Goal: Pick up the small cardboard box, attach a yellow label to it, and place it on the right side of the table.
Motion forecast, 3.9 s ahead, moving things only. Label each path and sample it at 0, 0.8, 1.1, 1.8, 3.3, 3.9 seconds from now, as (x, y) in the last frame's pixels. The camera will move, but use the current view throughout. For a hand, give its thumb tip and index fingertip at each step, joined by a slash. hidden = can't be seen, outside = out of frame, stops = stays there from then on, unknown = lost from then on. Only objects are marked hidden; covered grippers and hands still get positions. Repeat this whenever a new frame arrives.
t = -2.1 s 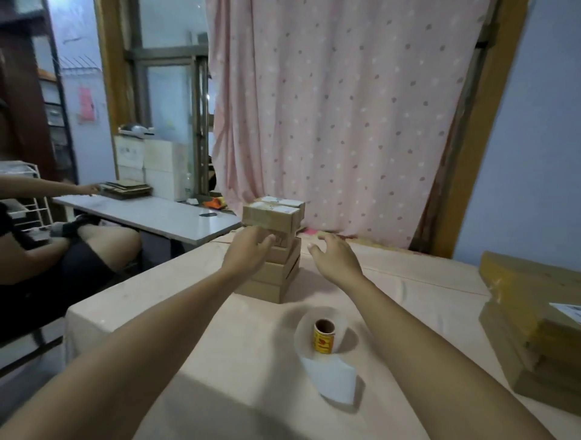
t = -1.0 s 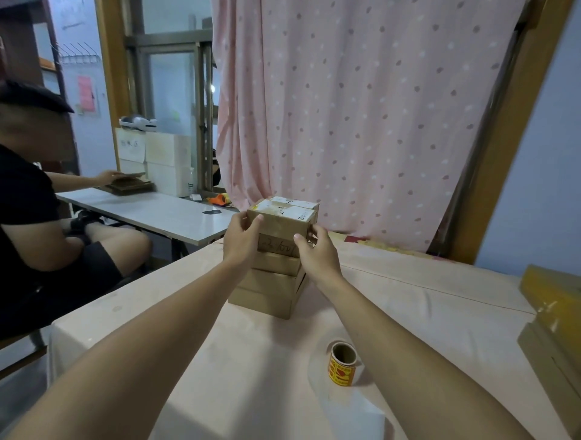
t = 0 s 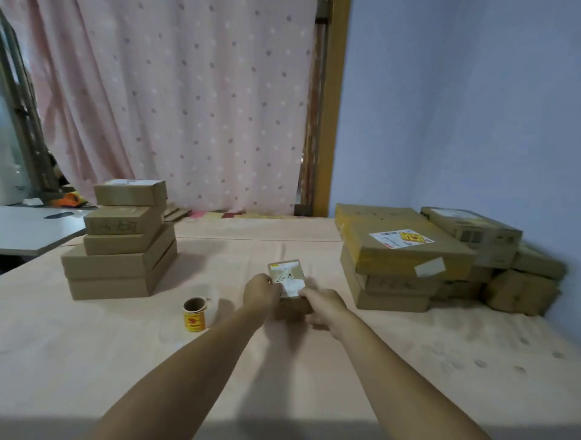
small cardboard box with white shipping label: (289, 286) (285, 291) (284, 295) (275, 295) stops
roll of yellow labels with trailing backing paper: (194, 315) (194, 315) (194, 315) (196, 319) (211, 272) (195, 274)
left hand: (278, 289)/(277, 291) (286, 295)/(284, 291) (268, 296)/(272, 299) (195, 302)/(200, 303) (210, 274)/(210, 271) (204, 271)/(195, 276)
right hand: (301, 292)/(303, 299) (295, 290)/(305, 284) (304, 300)/(299, 296) (225, 294)/(223, 295) (208, 274)/(217, 267) (205, 272)/(207, 270)

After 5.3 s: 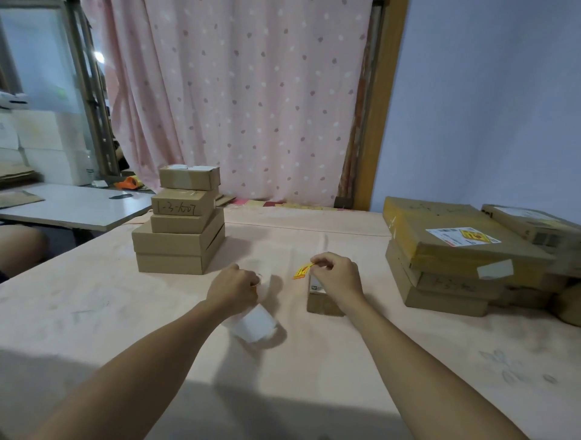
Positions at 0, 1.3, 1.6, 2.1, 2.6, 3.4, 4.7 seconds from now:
small cardboard box with white shipping label: (322, 297) (322, 297) (322, 297) (328, 256) (348, 227) (373, 266) (376, 269)
yellow sticker label: (302, 271) (333, 282) (331, 284) (328, 257) (348, 225) (377, 267) (381, 268)
left hand: (247, 292)/(252, 293) (324, 282)/(329, 279) (319, 278)/(312, 271) (307, 260)/(314, 256) (335, 234)/(337, 225) (369, 279)/(367, 267) (309, 241)/(304, 234)
right hand: (315, 267)/(310, 265) (337, 280)/(332, 275) (337, 280)/(341, 276) (340, 259)/(341, 255) (358, 232)/(362, 222) (372, 285)/(378, 267) (327, 242)/(337, 227)

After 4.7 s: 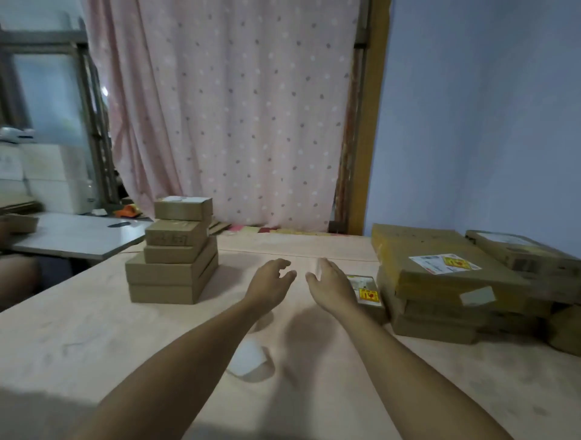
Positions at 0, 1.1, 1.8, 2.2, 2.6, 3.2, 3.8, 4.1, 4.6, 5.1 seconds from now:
small cardboard box marked 2-3: (183, 209) (174, 204) (175, 203) (176, 195) (207, 198) (308, 280) (315, 318) (303, 311) stops
roll of yellow labels with trailing backing paper: (235, 315) (235, 315) (235, 315) (235, 315) (235, 315) (235, 315) (235, 315) (235, 315) (235, 320) (245, 298)
left hand: (293, 270)/(288, 262) (154, 203)/(147, 204) (156, 200)/(151, 204) (161, 190)/(159, 195) (192, 191)/(184, 192) (296, 283)/(297, 279) (295, 311)/(301, 301) (275, 304)/(284, 302) (214, 320)/(238, 312) (244, 298)/(243, 299)
right hand: (310, 270)/(321, 255) (182, 209)/(199, 203) (180, 210)/(198, 203) (194, 206)/(203, 200) (230, 202)/(238, 206) (315, 283)/(321, 290) (327, 322)/(328, 326) (328, 308)/(330, 312) (266, 317)/(266, 324) (246, 309)/(251, 300)

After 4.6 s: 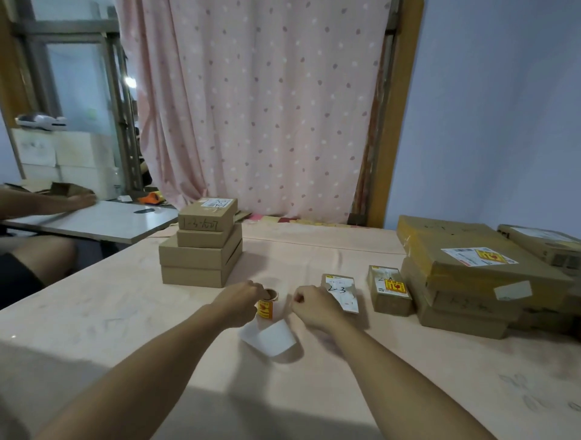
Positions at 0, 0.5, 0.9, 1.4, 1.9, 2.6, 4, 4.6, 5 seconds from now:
small cardboard box marked 2-3: (340, 296) (340, 296) (340, 296) (340, 296) (340, 296) (340, 296) (340, 296) (344, 300) (352, 281)
roll of yellow labels with trailing backing paper: (266, 304) (276, 283) (275, 268) (271, 271) (262, 278) (263, 298) stops
yellow sticker label: hidden hidden hidden hidden hidden (302, 271) (345, 299) (342, 299) (350, 282)
left hand: (247, 303)/(269, 297) (276, 283)/(275, 284) (270, 275)/(277, 270) (270, 276)/(271, 271) (267, 277)/(261, 281) (256, 299)/(266, 296) (336, 296)/(339, 292) (333, 296)/(323, 301) (337, 285)/(334, 292)
right hand: (298, 303)/(297, 309) (278, 294)/(282, 286) (269, 274)/(282, 267) (267, 274)/(275, 265) (271, 273)/(272, 272) (315, 279)/(310, 276) (349, 297)/(342, 293) (352, 298)/(349, 291) (352, 295)/(361, 287)

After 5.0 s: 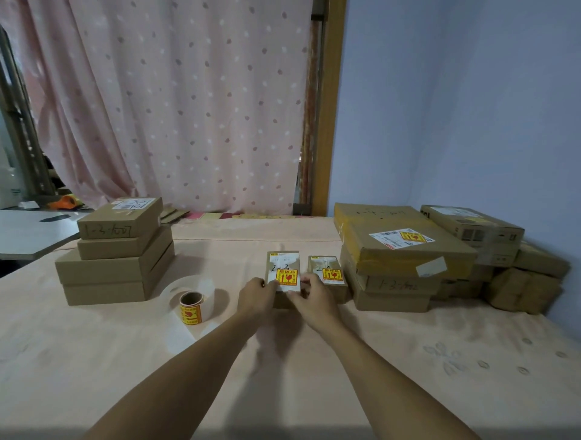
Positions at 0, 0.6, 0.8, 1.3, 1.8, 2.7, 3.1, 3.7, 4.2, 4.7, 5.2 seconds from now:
small cardboard box marked 2-3: (284, 277) (327, 261) stops
flat cardboard box with handwriting and barcode label: (121, 219) (121, 219) (121, 219) (121, 219) (121, 219) (117, 218) (120, 217) (137, 211) (236, 210) (273, 252) (271, 271)
yellow sticker label: (287, 277) (328, 258) (334, 257) stops
left hand: (272, 282)/(271, 289) (312, 264)/(314, 265) (319, 264)/(315, 263) (318, 269)/(313, 270) (279, 258)/(278, 260) (76, 224)/(65, 222) (93, 224)/(92, 221) (128, 219)/(124, 218) (189, 223)/(192, 228) (231, 243)/(224, 248) (231, 278)/(222, 278)
right hand: (288, 290)/(297, 280) (330, 275)/(340, 259) (334, 277)/(350, 265) (333, 290)/(352, 283) (286, 276)/(296, 276) (110, 235)/(127, 226) (111, 234)/(126, 224) (158, 204)/(167, 211) (268, 222)/(269, 226) (313, 240)/(313, 253) (306, 257)/(316, 260)

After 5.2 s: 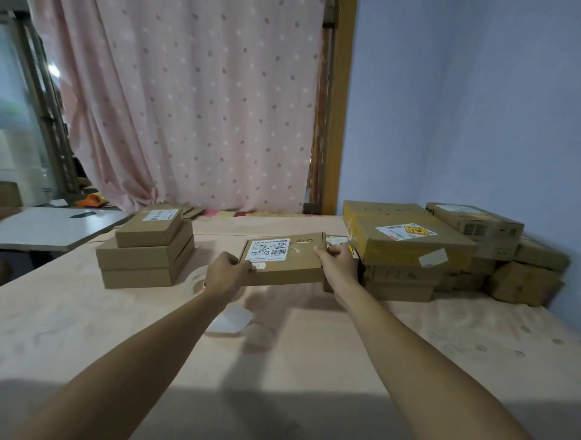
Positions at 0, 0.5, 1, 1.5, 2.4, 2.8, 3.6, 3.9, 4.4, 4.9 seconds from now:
flat cardboard box with handwriting and barcode label: (285, 259) (290, 300) (293, 307) stops
roll of yellow labels with trailing backing paper: (216, 294) (218, 295) (220, 288) (221, 255) (210, 263) (197, 268) (188, 280) (182, 296) (185, 297) (188, 298)
yellow sticker label: hidden hidden hidden hidden hidden hidden (217, 266) (238, 268) (258, 274) (306, 292)
left hand: (250, 264)/(241, 265) (208, 285)/(221, 276) (214, 284)/(219, 283) (221, 250)/(218, 251) (209, 264)/(210, 261) (200, 268)/(196, 267) (189, 282)/(192, 277) (184, 296)/(192, 291) (209, 280)/(209, 287) (278, 286)/(282, 283)
right hand: (317, 246)/(326, 250) (328, 285)/(333, 294) (328, 285)/(328, 284) (224, 270)/(233, 250) (205, 265)/(209, 253) (203, 263)/(208, 264) (228, 266)/(227, 269) (249, 268)/(248, 268) (266, 269)/(267, 267) (311, 284)/(310, 282)

